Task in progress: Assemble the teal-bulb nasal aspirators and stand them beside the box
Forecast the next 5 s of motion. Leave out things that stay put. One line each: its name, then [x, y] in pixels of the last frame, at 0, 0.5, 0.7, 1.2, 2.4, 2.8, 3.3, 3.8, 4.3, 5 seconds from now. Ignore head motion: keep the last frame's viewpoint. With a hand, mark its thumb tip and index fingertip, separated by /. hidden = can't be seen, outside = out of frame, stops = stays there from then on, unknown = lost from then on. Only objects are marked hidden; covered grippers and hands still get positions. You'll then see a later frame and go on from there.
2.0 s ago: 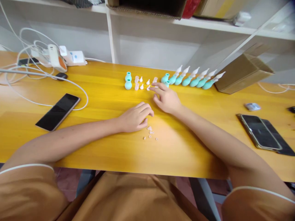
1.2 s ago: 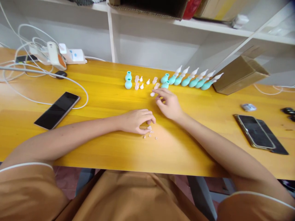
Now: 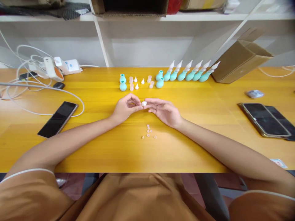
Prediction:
left hand: [145, 109]/[137, 103] [146, 110]/[137, 104] [147, 111]/[137, 105] [148, 114]/[138, 106] [148, 113]/[139, 106] [148, 114]/[141, 106] [149, 111]/[141, 107] [149, 112]/[141, 107] [144, 112]/[141, 107] [148, 112]/[141, 108]

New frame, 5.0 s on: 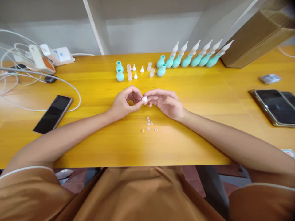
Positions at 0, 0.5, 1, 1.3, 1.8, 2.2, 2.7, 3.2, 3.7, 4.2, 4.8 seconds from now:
left hand: [147, 104]/[140, 99] [148, 103]/[140, 99] [145, 103]/[140, 100] [144, 103]/[140, 101] [145, 103]/[140, 101] [148, 103]/[140, 100] [148, 103]/[140, 100] [150, 103]/[140, 101] [145, 103]/[139, 101] [143, 104]/[140, 101] [139, 100]/[139, 99]
right hand: [156, 101]/[146, 96] [157, 101]/[146, 97] [158, 101]/[146, 96] [156, 99]/[146, 97] [156, 99]/[146, 97] [157, 94]/[146, 97] [157, 93]/[146, 97] [156, 94]/[146, 98] [156, 95]/[144, 97] [156, 95]/[145, 97] [149, 101]/[142, 97]

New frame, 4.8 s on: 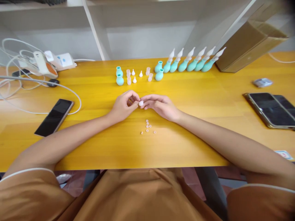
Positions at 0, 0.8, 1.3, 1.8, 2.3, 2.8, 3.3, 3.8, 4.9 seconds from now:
clear pinkish connector tube: [150, 77] [150, 77] [148, 79] [142, 92] [137, 111] [140, 112] [141, 110] [142, 110] [142, 105]
small pink valve ring: [147, 120] [147, 120] [147, 120] [147, 120] [147, 120] [147, 120] [149, 112] [144, 110] [143, 104]
left hand: [138, 103]/[138, 102] [134, 105]/[137, 101] [135, 106]/[136, 101] [138, 104]/[137, 98] [140, 117]/[144, 110] [142, 115]/[143, 114] [141, 114]/[142, 111] [146, 114]/[143, 110] [146, 108]/[137, 101]
right hand: [148, 104]/[141, 101] [151, 100]/[143, 95] [148, 84]/[146, 80] [147, 95]/[141, 93] [146, 117]/[136, 117] [151, 118]/[146, 119] [150, 115]/[149, 114] [145, 112]/[144, 110] [147, 109]/[139, 101]

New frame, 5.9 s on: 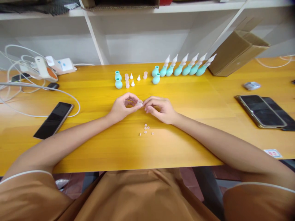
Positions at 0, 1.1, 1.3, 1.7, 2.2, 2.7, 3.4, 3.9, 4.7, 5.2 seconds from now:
white cone nozzle tip: hidden [140, 105] [139, 104] [142, 100] [143, 104] [145, 105] [145, 106] [145, 107] [145, 108] [143, 102]
clear pinkish connector tube: [139, 103] [130, 99] [131, 99] [134, 100] [137, 103] [139, 104] [139, 106] [139, 106] [139, 108] [137, 103]
left hand: [143, 107]/[138, 102] [137, 99]/[131, 96] [136, 100]/[131, 97] [140, 101]/[134, 99] [143, 105]/[137, 102] [144, 107]/[138, 104] [144, 108]/[139, 105] [144, 109]/[139, 106] [144, 110]/[139, 106] [142, 105]/[137, 102]
right hand: [147, 108]/[147, 111] [144, 107]/[139, 110] [143, 108]/[137, 110] [147, 106]/[139, 106] [147, 107]/[149, 108] [145, 109]/[151, 108] [145, 110]/[149, 110] [145, 111]/[148, 111] [142, 114]/[147, 111] [144, 110]/[147, 104]

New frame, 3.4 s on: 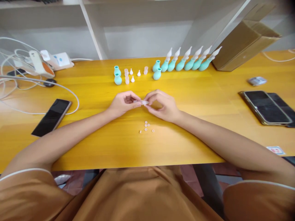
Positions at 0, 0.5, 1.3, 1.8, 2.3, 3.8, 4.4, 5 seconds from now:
teal rubber bulb: [157, 74] [157, 74] [157, 74] [157, 74] [157, 74] [151, 78] [137, 93] [137, 91]
right hand: [146, 106]/[149, 107] [145, 108]/[148, 107] [142, 111]/[148, 108] [144, 107]/[147, 100] [149, 102]/[152, 109] [149, 84]/[147, 75] [152, 94]/[142, 94] [147, 105]/[147, 114]

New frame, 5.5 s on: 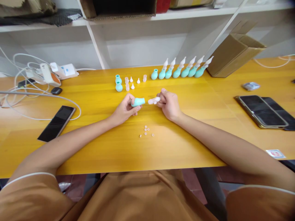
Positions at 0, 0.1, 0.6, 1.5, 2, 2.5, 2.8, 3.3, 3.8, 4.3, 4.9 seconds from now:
white cone nozzle tip: [157, 99] [157, 100] [156, 101] hidden hidden hidden hidden hidden hidden hidden [153, 106]
clear pinkish connector tube: [151, 101] [151, 102] [150, 103] [152, 105] [151, 106] [149, 107] [149, 107] [147, 106] [148, 107] stops
teal rubber bulb: [138, 102] [138, 104] [140, 106] [140, 108] [140, 108] [139, 108] [139, 109] [137, 107] [138, 109] [138, 111] [139, 111]
left hand: [144, 108]/[133, 105] [144, 108]/[132, 105] [144, 109]/[132, 106] [146, 113]/[142, 107] [143, 114]/[144, 107] [143, 113]/[144, 107] [144, 113]/[144, 107] [141, 112]/[142, 105] [139, 111]/[144, 104] [142, 116]/[144, 107] [144, 118]/[145, 108]
right hand: [165, 86]/[167, 102] [165, 86]/[168, 102] [159, 93]/[163, 107] [156, 97]/[168, 110] [153, 99]/[167, 110] [153, 99]/[165, 111] [153, 99]/[165, 111] [148, 99]/[161, 111] [148, 100]/[160, 108] [151, 100]/[164, 112] [152, 98]/[164, 110]

